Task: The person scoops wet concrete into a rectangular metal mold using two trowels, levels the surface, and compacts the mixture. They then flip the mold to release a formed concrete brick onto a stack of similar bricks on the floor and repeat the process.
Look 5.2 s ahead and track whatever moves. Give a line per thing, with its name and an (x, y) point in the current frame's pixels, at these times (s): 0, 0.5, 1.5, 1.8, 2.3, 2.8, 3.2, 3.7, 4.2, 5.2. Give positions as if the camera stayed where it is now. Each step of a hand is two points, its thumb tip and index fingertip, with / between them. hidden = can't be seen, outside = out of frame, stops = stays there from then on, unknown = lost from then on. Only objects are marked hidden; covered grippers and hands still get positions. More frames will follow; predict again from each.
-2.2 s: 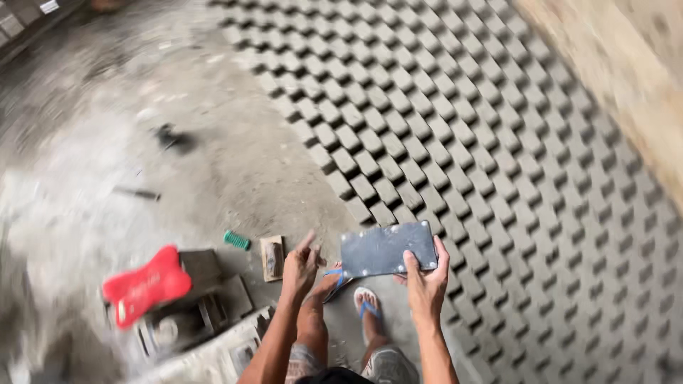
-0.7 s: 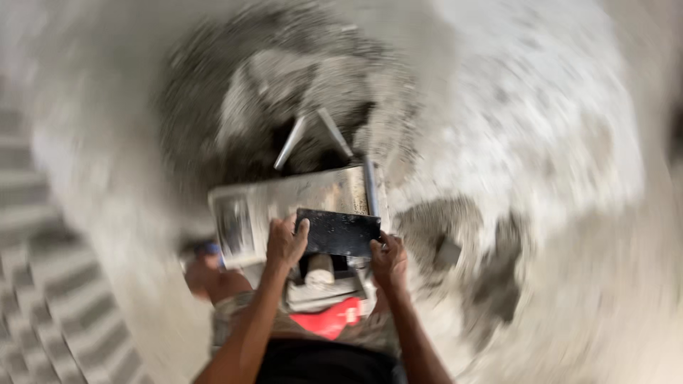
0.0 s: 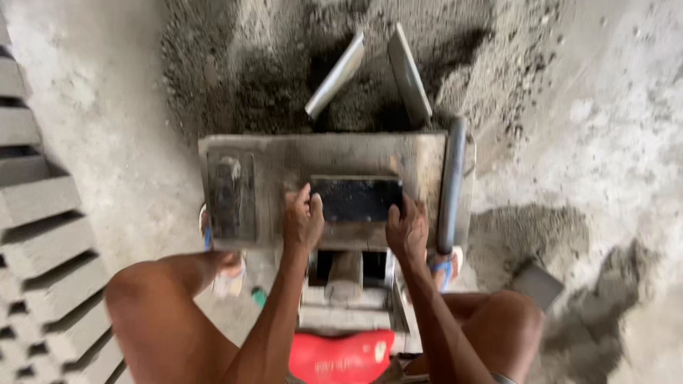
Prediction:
rectangular metal mold with handles: (348, 272) (348, 272) (348, 272) (352, 271) (356, 227) (360, 197) stops
flat metal scoop trowel: (335, 75) (335, 75) (335, 75) (335, 75) (335, 75) (335, 75) (345, 64) (366, 25) (287, 93) (308, 56)
flat metal scoop trowel: (409, 75) (409, 75) (409, 75) (409, 75) (409, 75) (409, 75) (400, 62) (470, 68) (403, 75) (433, 60)
left hand: (318, 202)/(311, 192) (308, 223)/(306, 214) (297, 248)/(292, 241) (294, 265)/(292, 259) (257, 215)/(273, 224) (275, 151)/(271, 148) (336, 77)/(332, 75) (344, 28)/(339, 31) (282, 98)/(277, 102) (302, 122)/(299, 109)
right hand: (396, 212)/(401, 200) (401, 233)/(398, 226) (408, 251)/(415, 240) (407, 272)/(409, 273) (451, 220)/(434, 227) (447, 161)/(449, 162) (409, 70)/(413, 69) (469, 71)/(470, 79) (403, 72)/(402, 85) (419, 99)/(406, 113)

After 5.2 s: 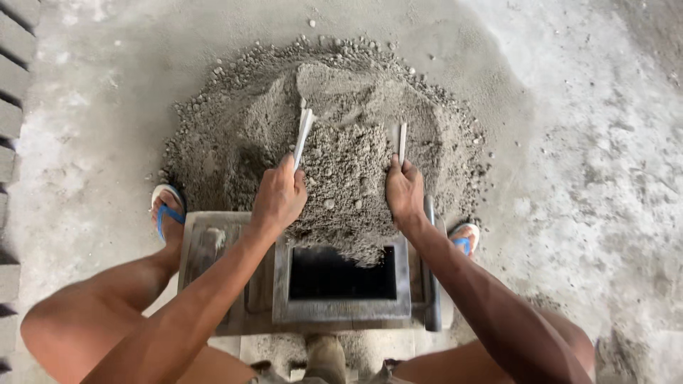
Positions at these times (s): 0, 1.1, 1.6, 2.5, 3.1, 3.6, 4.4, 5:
flat metal scoop trowel: (303, 144) (343, 252) (288, 160) (300, 238) (351, 262) (299, 228) (352, 263) (265, 181)
flat metal scoop trowel: (401, 149) (365, 343) (348, 198) (377, 235) (341, 290) (340, 263) (340, 295) (418, 179)
left hand: (299, 178)/(297, 171) (310, 261)/(316, 261) (284, 186)/(280, 178) (303, 292)/(290, 273) (320, 278)/(339, 268) (290, 286)/(284, 260) (319, 275)/(346, 260) (259, 196)/(257, 199)
right hand: (395, 167)/(385, 181) (393, 322)/(385, 326) (369, 202)/(360, 200) (407, 281)/(394, 260) (376, 296)/(370, 295) (400, 272)/(380, 256) (391, 294)/(374, 295) (421, 188)/(424, 198)

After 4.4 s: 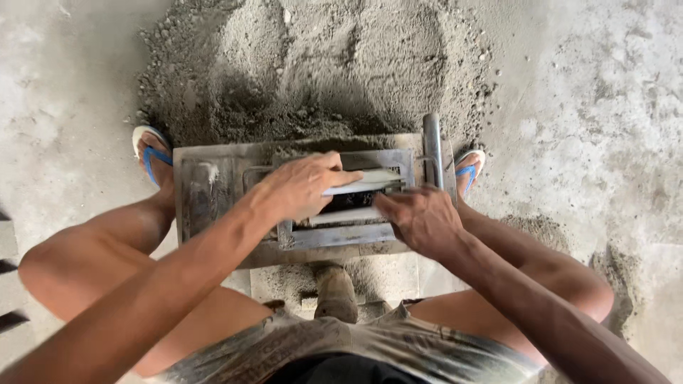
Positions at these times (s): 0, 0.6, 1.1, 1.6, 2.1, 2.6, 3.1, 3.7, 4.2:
flat metal scoop trowel: (357, 181) (254, 105) (320, 91) stops
flat metal scoop trowel: (347, 217) (422, 93) (365, 78) (372, 75) stops
wooden tamper block with handle: hidden (226, 236) hidden hidden hidden (176, 325) (45, 294) (366, 169) (374, 179)
steel pipe: (432, 165) (432, 165) (432, 165) (432, 165) (432, 165) (432, 165) (432, 165) (436, 177) (452, 169)
left hand: (324, 193)/(352, 177) (249, 120)/(247, 125) (306, 91)/(296, 96) (247, 181)/(255, 198) (134, 193)/(133, 184) (204, 310)/(176, 303) (70, 305)/(64, 298) (391, 196)/(369, 156) (406, 210)/(391, 170)
right hand: (401, 208)/(383, 211) (428, 103)/(430, 115) (382, 91)/(387, 75) (427, 179)/(428, 181) (263, 144)/(286, 158) (118, 294)/(130, 293) (31, 251)/(38, 246) (428, 164)/(443, 164) (441, 159)/(452, 168)

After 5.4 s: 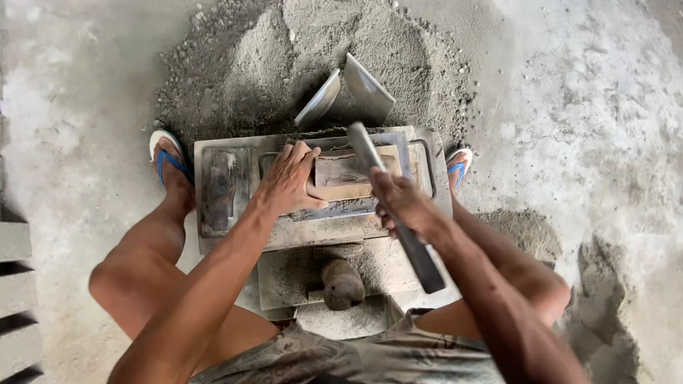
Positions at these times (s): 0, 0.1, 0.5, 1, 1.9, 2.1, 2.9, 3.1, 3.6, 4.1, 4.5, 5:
wooden tamper block with handle: (344, 173) (342, 176) (343, 172) (339, 173) (342, 170) (337, 174) (356, 176) (351, 173) (201, 148) (154, 315) (177, 299) (208, 278)
steel pipe: (396, 208) (399, 181) (400, 185) (391, 154) (378, 189) (384, 194) (414, 154) (418, 158) stops
left hand: (327, 202)/(318, 147) (323, 208)/(317, 153) (328, 209)/(316, 155) (329, 209)/(315, 155) (332, 209)/(316, 154) (328, 208)/(314, 157) (372, 196)/(363, 162) (371, 192)/(363, 162) (223, 174)/(196, 137) (173, 316)/(155, 304) (157, 171)/(139, 152) (371, 189)/(372, 160)
right hand: (378, 167)/(372, 194) (389, 154)/(380, 177) (386, 161)/(379, 185) (387, 172)/(386, 175) (382, 185)/(377, 193) (378, 171)/(371, 196) (420, 180)/(424, 169) (397, 179)/(390, 160) (222, 156)/(211, 122) (152, 314)/(150, 284) (163, 195)/(163, 162) (379, 151)/(379, 130)

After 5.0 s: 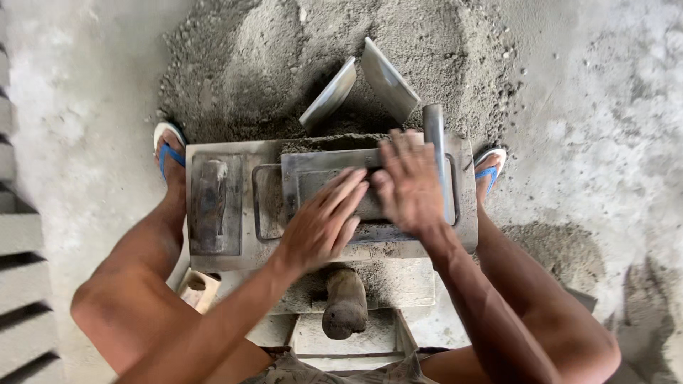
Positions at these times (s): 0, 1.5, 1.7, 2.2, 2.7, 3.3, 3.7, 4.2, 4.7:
grey metal finishing scraper: (579, 301) (483, 288) (491, 297) outside (483, 227) (471, 181) (341, 208) (445, 160) (439, 195)
left hand: (365, 222)/(369, 187) (592, 267)/(563, 257) (607, 271)/(579, 259) outside (349, 173)/(352, 146) (244, 186)/(252, 152) (287, 192)/(292, 161) (320, 191)/(319, 161) (314, 188)/(316, 160)
right hand: (379, 176)/(381, 148) (483, 278)/(471, 278) (499, 284)/(483, 296) (663, 329)/(668, 339) (460, 241)/(470, 252) (472, 192)/(496, 171) (339, 215)/(379, 177) (451, 173)/(467, 160) (429, 201)/(457, 194)

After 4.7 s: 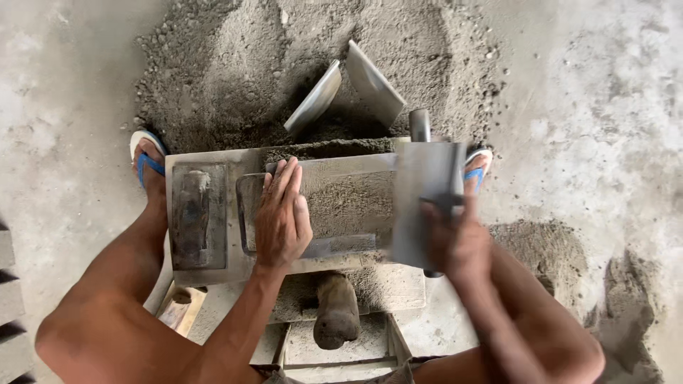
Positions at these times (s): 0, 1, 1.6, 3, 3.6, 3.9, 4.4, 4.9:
grey metal finishing scraper: (428, 205) (434, 154) (411, 216) (641, 298) (574, 306) (574, 306) (574, 306) hidden
left hand: (300, 202)/(302, 171) (307, 205)/(308, 173) (295, 212)/(296, 179) (599, 249)/(589, 251) (500, 171)/(496, 169) (467, 116)/(469, 116) (396, 148)/(381, 155) (212, 206)/(171, 215)
right hand: (418, 210)/(446, 203) (438, 174)/(460, 162) (415, 229)/(429, 219) (661, 312)/(682, 296) (491, 258)/(484, 233) (448, 193)/(445, 169) (464, 165)/(476, 183) (256, 235)/(242, 221)

